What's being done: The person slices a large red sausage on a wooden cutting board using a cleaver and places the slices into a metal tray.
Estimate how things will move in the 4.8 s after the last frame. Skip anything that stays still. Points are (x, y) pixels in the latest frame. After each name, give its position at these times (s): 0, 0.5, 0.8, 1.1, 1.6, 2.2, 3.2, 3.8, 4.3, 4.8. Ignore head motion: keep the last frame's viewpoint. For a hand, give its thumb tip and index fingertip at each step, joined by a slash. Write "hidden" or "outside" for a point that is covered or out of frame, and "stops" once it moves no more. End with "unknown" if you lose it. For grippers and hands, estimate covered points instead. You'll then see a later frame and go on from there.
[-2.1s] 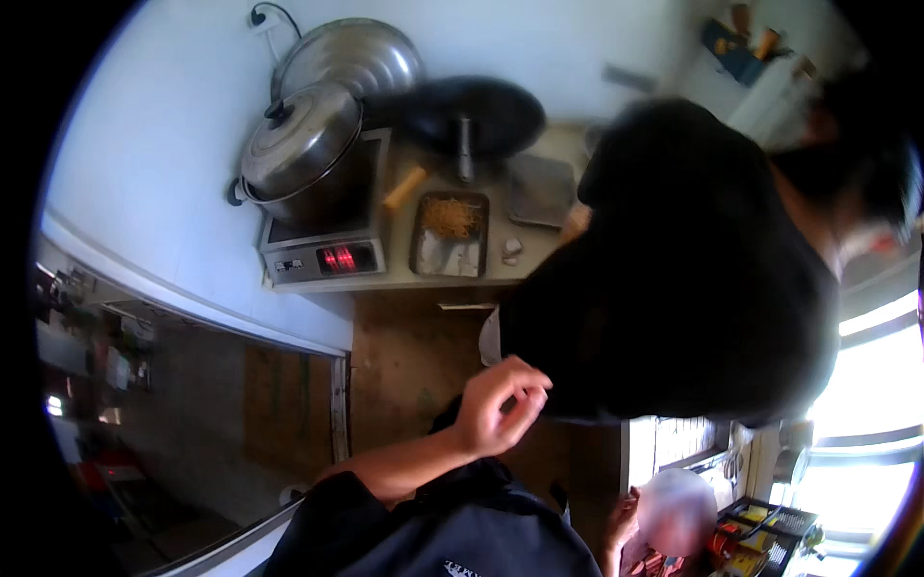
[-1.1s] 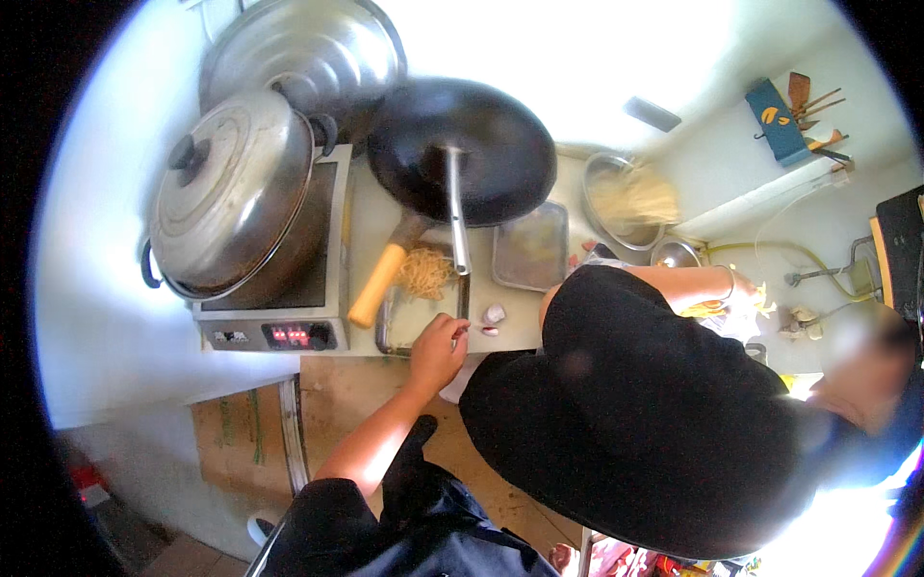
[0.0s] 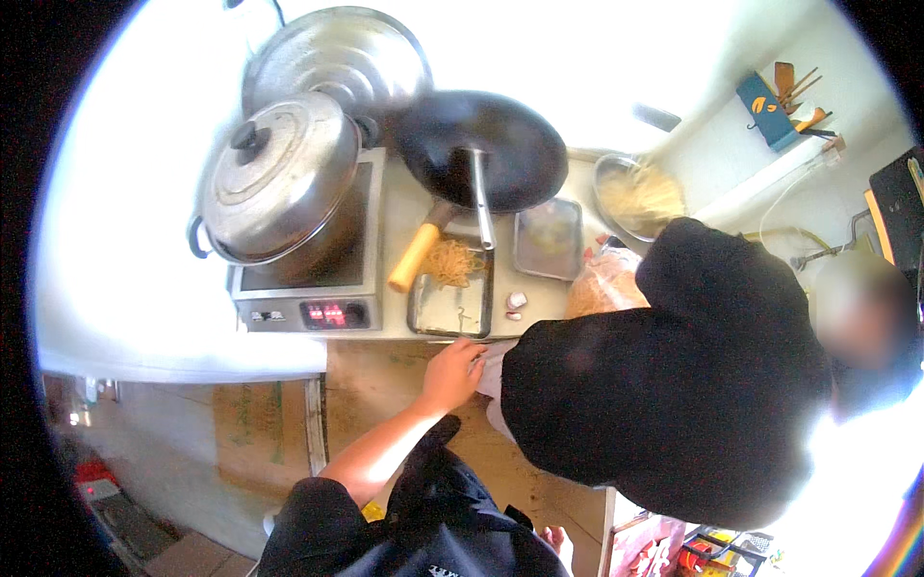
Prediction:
rectangular metal tray: hidden hidden hidden (615, 240) (615, 240) (617, 263) hidden (640, 264) (641, 258) (664, 198)
left hand: (482, 363)/(483, 350) (441, 404)/(441, 395) (524, 333)/(525, 315) (588, 323)/(584, 292) (593, 319)/(603, 308) (581, 312)/(576, 314) (564, 296)/(555, 298) (602, 297)/(596, 284) (610, 243)/(622, 227) (615, 190)/(634, 169)
right hand: (545, 526)/(544, 526) (540, 510)/(545, 514) (550, 524)/(540, 526) (528, 524)/(524, 530) (520, 516)/(516, 524) (512, 510)/(506, 516) (488, 513)/(484, 514) (485, 523)/(481, 518) (479, 511)/(476, 512) (472, 511)/(467, 513)

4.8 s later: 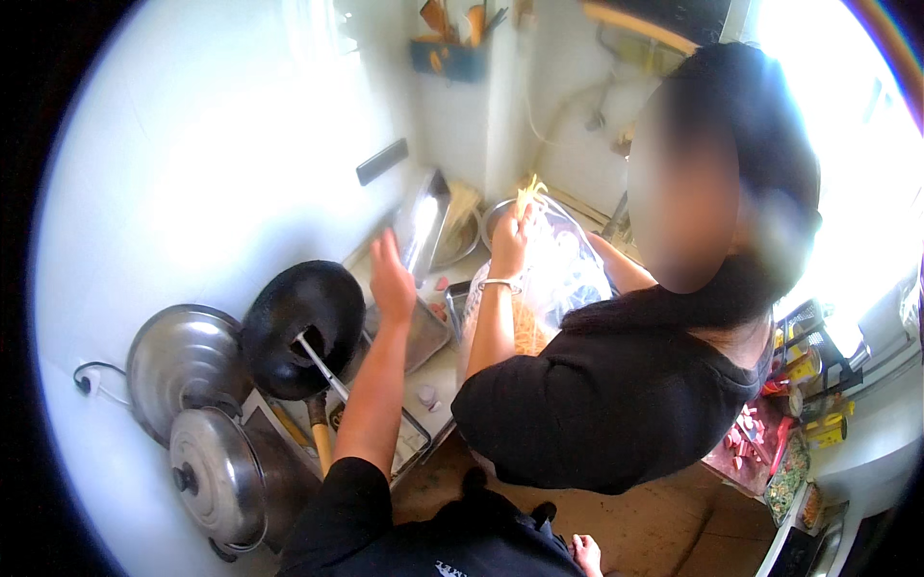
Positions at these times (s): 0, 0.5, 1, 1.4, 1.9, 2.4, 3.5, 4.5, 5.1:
rectangular metal tray: (423, 228) (327, 148) (859, 211) (840, 432) (704, 329) (680, 353) (710, 377) stops
cleaver with red handle: hidden (744, 422) (744, 422) (744, 422) (744, 422) (744, 422) (735, 409) (742, 491) (736, 467)
pile of pink sausage slices: (748, 436) (748, 436) (748, 436) (748, 436) (748, 436) (748, 436) (743, 426) (730, 431) (729, 431)
left hand: (392, 261)/(387, 232) (293, 227)/(296, 220) (901, 384)/(884, 303) (809, 438)/(812, 402) (684, 361)/(693, 367) (660, 372)/(660, 361) (729, 416)/(738, 396) (719, 474)/(741, 449) (739, 464)/(754, 439)
right hand: (571, 533)/(573, 536) (586, 529)/(587, 536) (625, 551)/(621, 556) outside (639, 575)/outside (745, 478)/(748, 475) (734, 432)/(745, 423) (732, 513)/(731, 517) (725, 489)/(726, 494)

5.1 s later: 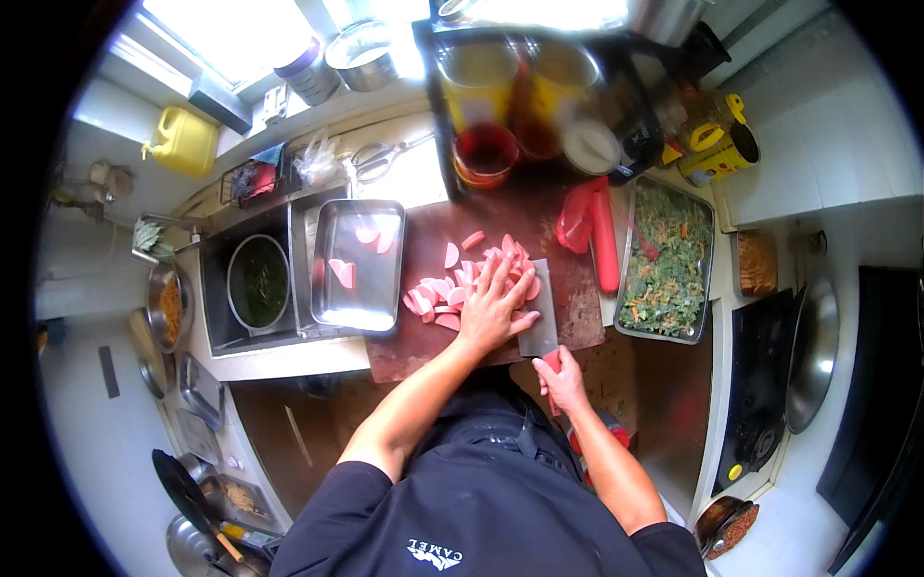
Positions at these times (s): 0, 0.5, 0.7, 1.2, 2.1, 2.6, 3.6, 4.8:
cleaver with red handle: (539, 314) (533, 337) (524, 330) (400, 284) (546, 269) (523, 269) (456, 275) (542, 307)
pile of pink sausage slices: (474, 286) (470, 284) (469, 276) (363, 268) stops
left hand: (533, 317)/(531, 270) (537, 299)/(537, 272) (528, 289)/(529, 258) (380, 249)/(373, 232) (486, 310)/(456, 264) (519, 281)/(498, 233) (466, 266)/(443, 233) (469, 251)/(465, 218)
right hand: (534, 359)/(545, 361) (519, 368)/(533, 368) (513, 363)/(528, 363) (420, 329)/(430, 325) (561, 316)/(573, 316) (530, 318)/(542, 318) (465, 335)/(479, 329) (547, 351)/(551, 357)

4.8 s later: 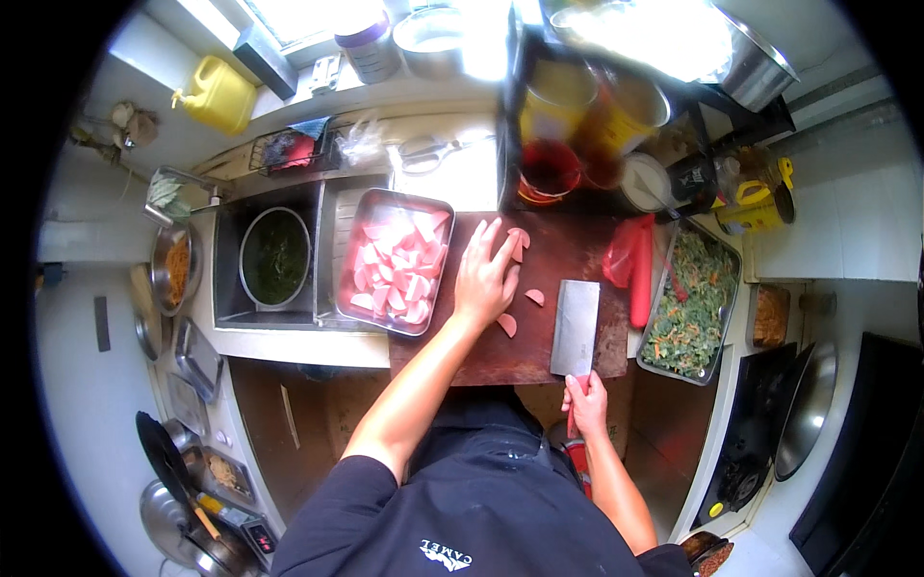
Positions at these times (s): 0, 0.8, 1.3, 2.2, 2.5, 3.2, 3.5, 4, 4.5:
rectangular metal tray: (198, 359) (198, 359) (198, 359) (198, 359) (198, 359) (215, 339) stops
cleaver with red handle: (576, 333) (520, 328) (526, 271) (529, 282) (492, 291) stops
left hand: (512, 265)/(515, 233) (515, 299)/(502, 279) (408, 251)/(394, 230) (289, 354)/(274, 346) (264, 373)/(253, 367) (251, 342)/(251, 336) (195, 362)/(194, 359) (206, 361)/(203, 358) (208, 360)/(203, 356)
right hand: (568, 375)/(571, 381) (514, 377)/(526, 381) (528, 333)/(545, 315) (562, 308)/(565, 290) (501, 305)/(497, 287) (313, 332)/(304, 323) (312, 317)/(303, 307) (308, 329)/(298, 316) (307, 330)/(295, 315)

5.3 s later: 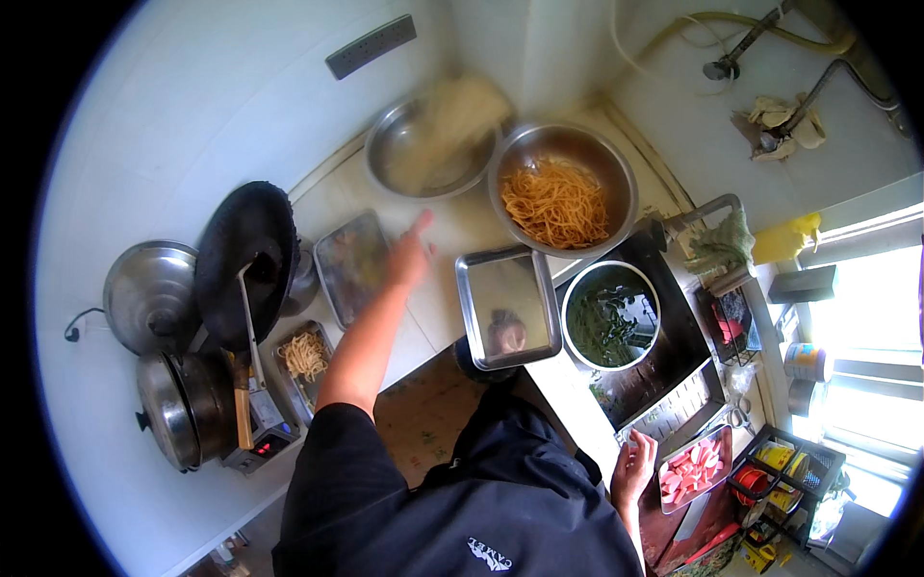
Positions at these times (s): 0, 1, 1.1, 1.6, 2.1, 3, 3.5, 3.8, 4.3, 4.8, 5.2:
rectangular metal tray: (508, 307) (508, 307) (508, 307) (508, 307) (508, 307) (499, 300) (504, 261) (530, 197) stops
green cleaning cloth: (720, 241) (720, 241) (720, 241) (720, 241) (720, 241) (720, 241) (720, 241) (720, 241) (713, 233) (504, 324) (404, 340)
left hand: (427, 240)/(424, 231) (436, 210)/(432, 210) (437, 210)/(434, 212) (422, 211)/(421, 220) (616, 357)/(608, 365) (461, 318)/(442, 304) (458, 299)/(448, 283) (486, 222)/(471, 206) (479, 300)/(472, 286) (434, 353)/(470, 336) (418, 353)/(403, 336)
right hand: (628, 447)/(634, 432) (618, 449)/(624, 435) (618, 452)/(626, 438) (615, 459)/(623, 446) (615, 478)/(625, 468) (618, 473)/(625, 463) (603, 448)/(610, 438) (622, 432)/(629, 422) (744, 228)/(744, 231) (526, 335)/(518, 333) (489, 417)/(484, 396)

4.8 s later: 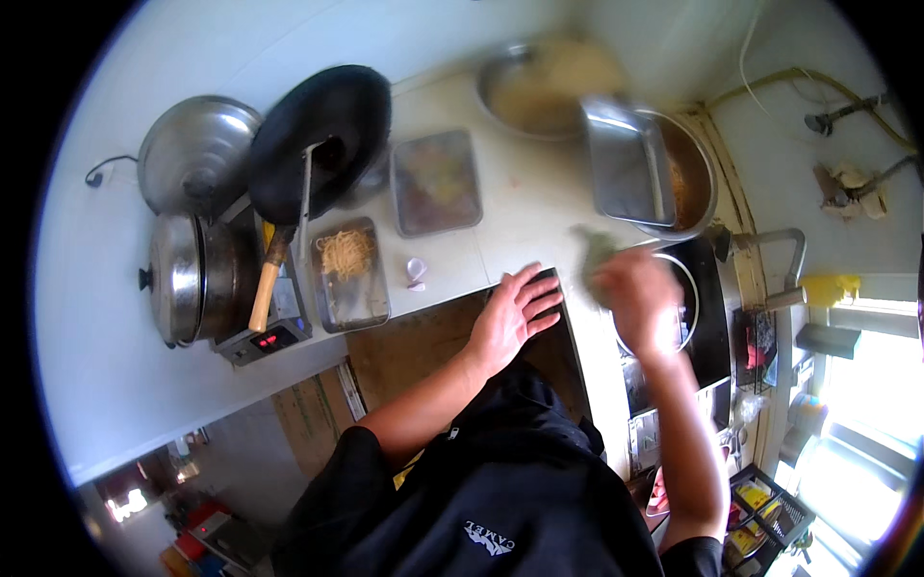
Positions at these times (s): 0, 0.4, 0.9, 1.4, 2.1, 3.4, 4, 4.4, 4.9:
rectangular metal tray: (658, 493) (658, 493) (658, 493) (658, 493) (658, 493) (658, 493) (658, 493) (675, 467) (677, 470)
pile of pink sausage slices: (658, 495) (658, 495) (658, 495) (658, 495) (658, 495) (658, 495) (658, 495) (670, 466) (672, 470)
green cleaning cloth: (596, 263) (457, 264) (580, 266) (630, 335) (551, 237) stops
small garlic bulb: (414, 271) (414, 271) (414, 271) (414, 271) (416, 269) (683, 458) (715, 456) (708, 450) (708, 448)
left hand: (505, 277)/(540, 273) (468, 281)/(457, 260) (590, 308)/(593, 273) (622, 346)/(636, 326) (417, 288)/(426, 262) (676, 465)/(683, 457) (684, 456)/(701, 452) (596, 369)/(612, 359) (507, 253)/(509, 237)
right hand: (613, 280)/(610, 274) (535, 359)/(537, 336) (617, 411)/(625, 399) (618, 430)/(627, 420) (599, 393)/(604, 378) (676, 573)/(682, 571) outside (689, 478)/(697, 478) (691, 479)/(695, 478)

